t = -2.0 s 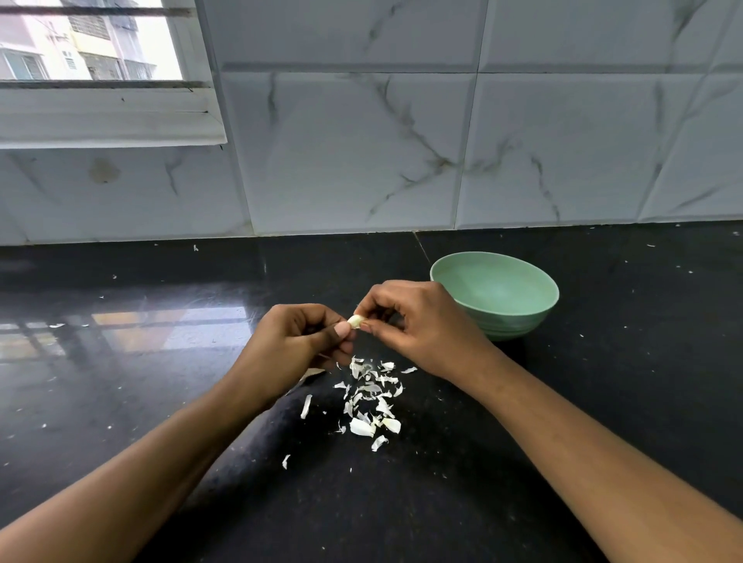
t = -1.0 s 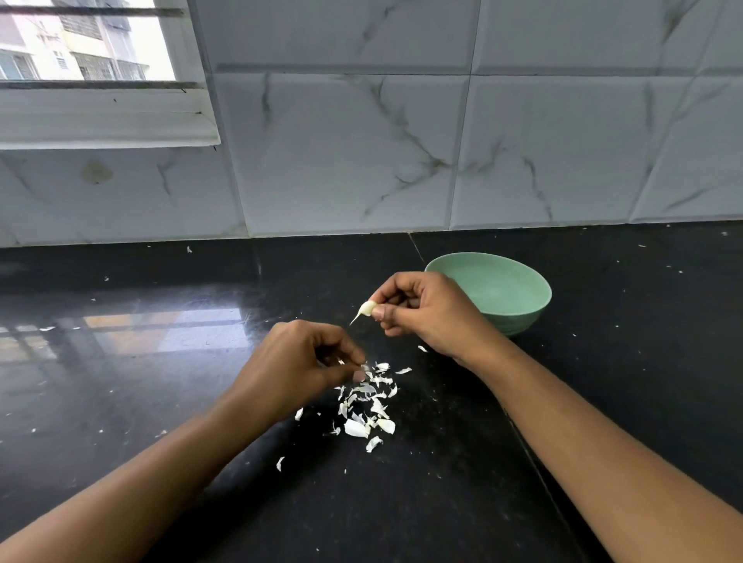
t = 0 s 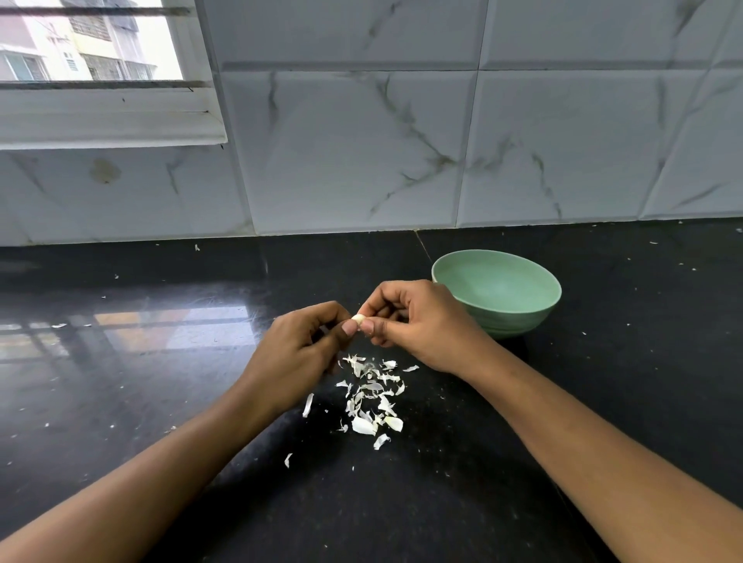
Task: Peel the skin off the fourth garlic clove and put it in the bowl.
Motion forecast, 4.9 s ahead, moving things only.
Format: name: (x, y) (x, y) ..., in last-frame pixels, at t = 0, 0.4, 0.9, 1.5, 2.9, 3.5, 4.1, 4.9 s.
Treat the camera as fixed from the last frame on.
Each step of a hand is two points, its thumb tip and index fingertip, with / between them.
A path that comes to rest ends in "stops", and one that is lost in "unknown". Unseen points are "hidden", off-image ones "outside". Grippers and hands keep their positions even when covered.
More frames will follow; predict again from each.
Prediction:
small garlic clove: (358, 319) (357, 314) (363, 324) (375, 320) (360, 313) stops
left hand: (361, 321)/(352, 345) (354, 322)/(351, 345) (359, 327)/(353, 346) (370, 353)/(364, 334) (348, 315)/(356, 324) (356, 319)/(366, 328) (357, 325)/(367, 332) (350, 319)/(362, 315)
right hand: (358, 324)/(361, 320) (360, 316)/(359, 310) (368, 323)/(368, 326) (377, 328)/(377, 319) (370, 303)/(365, 294) (365, 326)/(365, 314) (363, 325)/(362, 316) (378, 338)/(384, 318)

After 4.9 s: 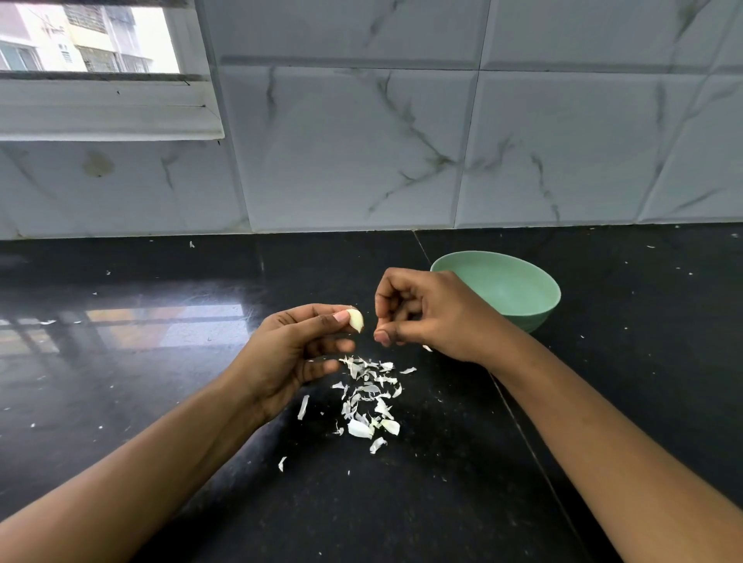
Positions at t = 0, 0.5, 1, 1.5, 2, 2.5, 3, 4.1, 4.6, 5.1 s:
small garlic clove: (355, 319) (362, 327) (363, 333) (362, 326) (363, 329) (360, 324) (357, 326) (359, 324) (356, 320) (375, 317)
left hand: (348, 320)/(360, 316) (357, 328)/(360, 322) (365, 339)/(363, 328) (360, 330)/(363, 318) (361, 330)/(366, 324) (354, 325)/(364, 318) (354, 326)/(365, 323) (354, 322)/(358, 315) (351, 333)/(352, 302) (373, 336)/(342, 363)
right hand: (376, 340)/(382, 320) (380, 333)/(370, 323) (362, 331)/(368, 337) (369, 321)/(369, 318) (362, 353)/(367, 322) (363, 340)/(374, 318) (356, 335)/(350, 299) (362, 331)/(352, 298) (371, 332)/(363, 316) (377, 321)/(385, 324)

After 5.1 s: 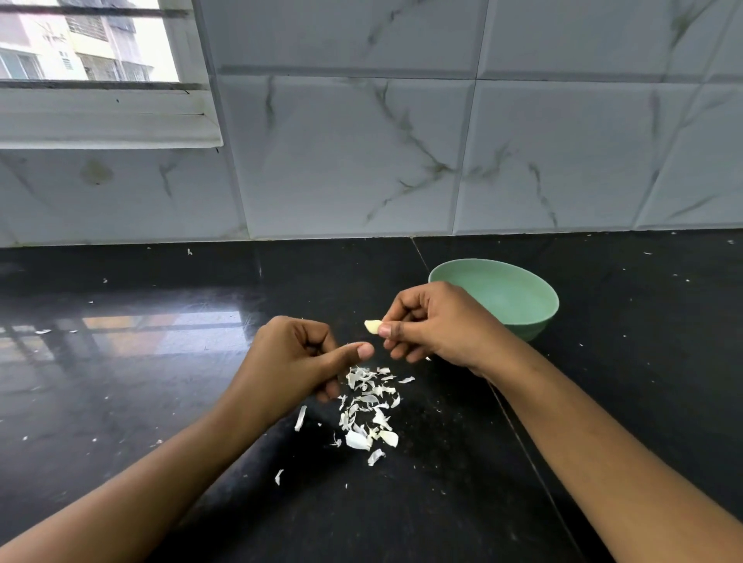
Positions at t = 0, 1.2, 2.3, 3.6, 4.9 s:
small garlic clove: (373, 326) (364, 331) (361, 330) (356, 343) (360, 331)
left hand: (371, 346)/(340, 374) (361, 342)/(361, 328) (367, 338)/(359, 333) (356, 329)/(360, 351) (346, 337)/(358, 323)
right hand: (375, 330)/(383, 334) (371, 311)/(402, 325) (360, 337)/(364, 328) (356, 336)/(363, 332) (365, 341)/(360, 325)

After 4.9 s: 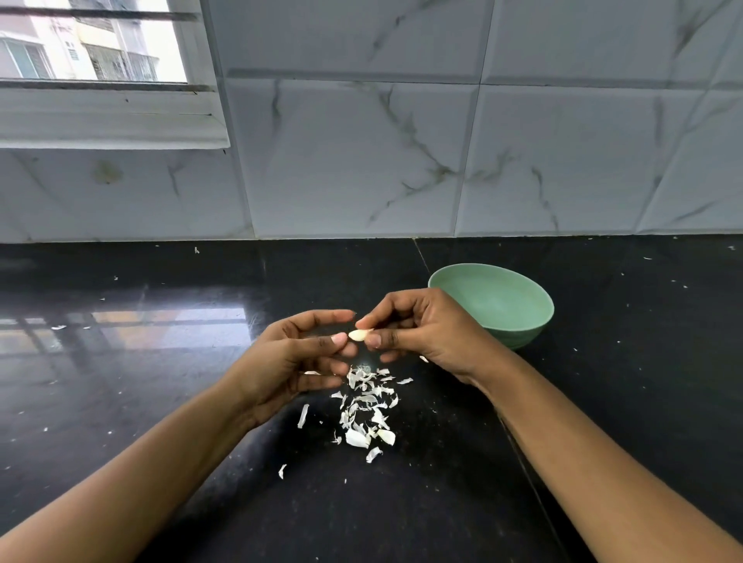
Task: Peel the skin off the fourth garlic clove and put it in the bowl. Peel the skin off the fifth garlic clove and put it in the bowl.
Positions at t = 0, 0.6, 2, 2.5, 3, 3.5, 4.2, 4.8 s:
small garlic clove: (360, 335) (475, 268) hidden hidden hidden hidden hidden hidden
garlic clove with a long thin stem: (315, 378) (315, 378) (315, 378) (319, 369) (370, 309) (367, 317) (372, 327) (371, 319)
left hand: (347, 341)/(359, 327) (435, 277)/(422, 269) (321, 338)/(326, 329) (323, 372)/(322, 370) (374, 318)/(372, 303) (365, 332)/(368, 316) (377, 337)/(374, 321) (376, 332)/(373, 316)
right hand: (365, 344)/(360, 329) (479, 272)/(474, 259) (345, 360)/(334, 357) (320, 370)/(321, 361) (375, 306)/(373, 306) (375, 306)/(369, 318) (381, 322)/(375, 336) (375, 316)/(379, 328)

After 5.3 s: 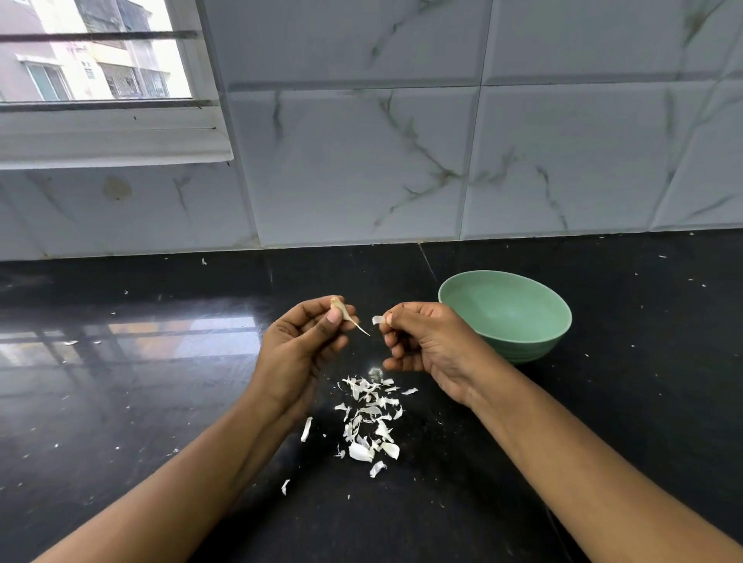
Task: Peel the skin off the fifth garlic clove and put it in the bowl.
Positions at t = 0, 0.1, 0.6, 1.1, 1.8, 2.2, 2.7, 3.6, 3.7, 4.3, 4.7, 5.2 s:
garlic clove with a long thin stem: (340, 309) (333, 308) (345, 326) (359, 331) (364, 331) (361, 326) (336, 307) (371, 343) (370, 342) (371, 337) (359, 329) (363, 337)
left hand: (344, 314)/(347, 302) (335, 310)/(337, 301) (348, 330)/(351, 320) (360, 338)/(364, 327) (371, 342)/(370, 329) (367, 337)/(367, 324) (333, 313)/(339, 303) (377, 352)/(376, 337) (378, 351)/(375, 337) (377, 347)/(373, 333) (365, 336)/(366, 318) (365, 345)/(371, 326)
right hand: (378, 319)/(379, 332) (384, 326)/(380, 342) (376, 374)/(392, 369) (372, 326)/(363, 314) (367, 326)/(376, 323) (366, 321)/(374, 321) (374, 317)/(382, 316) (376, 338)/(379, 341) (376, 335)/(377, 340) (378, 329)/(379, 337) (384, 321)/(385, 332) (388, 346)/(390, 350)

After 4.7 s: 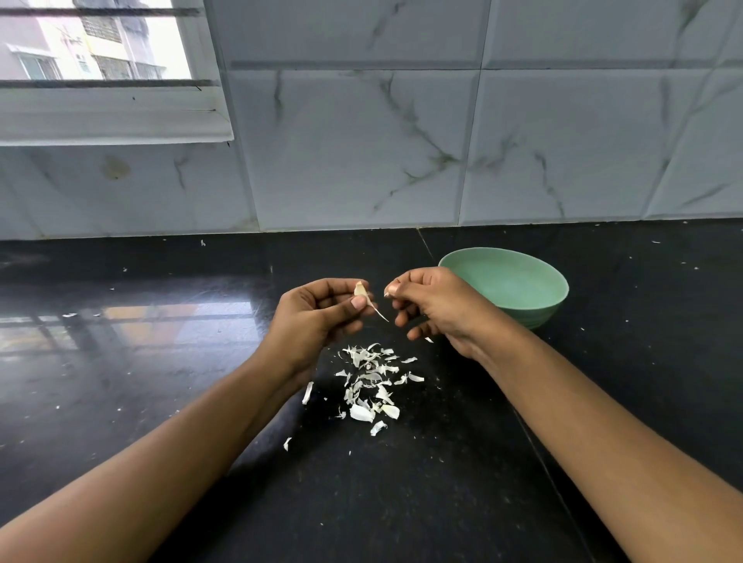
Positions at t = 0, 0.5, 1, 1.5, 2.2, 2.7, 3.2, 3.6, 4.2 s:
garlic clove with a long thin stem: (361, 291) (365, 301) (370, 300) (378, 307) (368, 292) (352, 294) (364, 300) (372, 305) (370, 292)
left hand: (366, 301)/(368, 285) (366, 312)/(372, 294) (372, 312)/(372, 296) (381, 318)/(382, 300) (370, 304)/(370, 286) (355, 299)/(357, 289) (364, 306)/(371, 297) (371, 307)/(374, 302) (368, 299)/(376, 293)
right hand: (385, 289)/(386, 299) (388, 313)/(390, 317) (396, 301)/(383, 303) (389, 301)/(385, 311) (387, 297)/(388, 308) (399, 314)/(393, 329) (385, 329)/(397, 322) (378, 305)/(370, 296) (377, 291)/(380, 293)

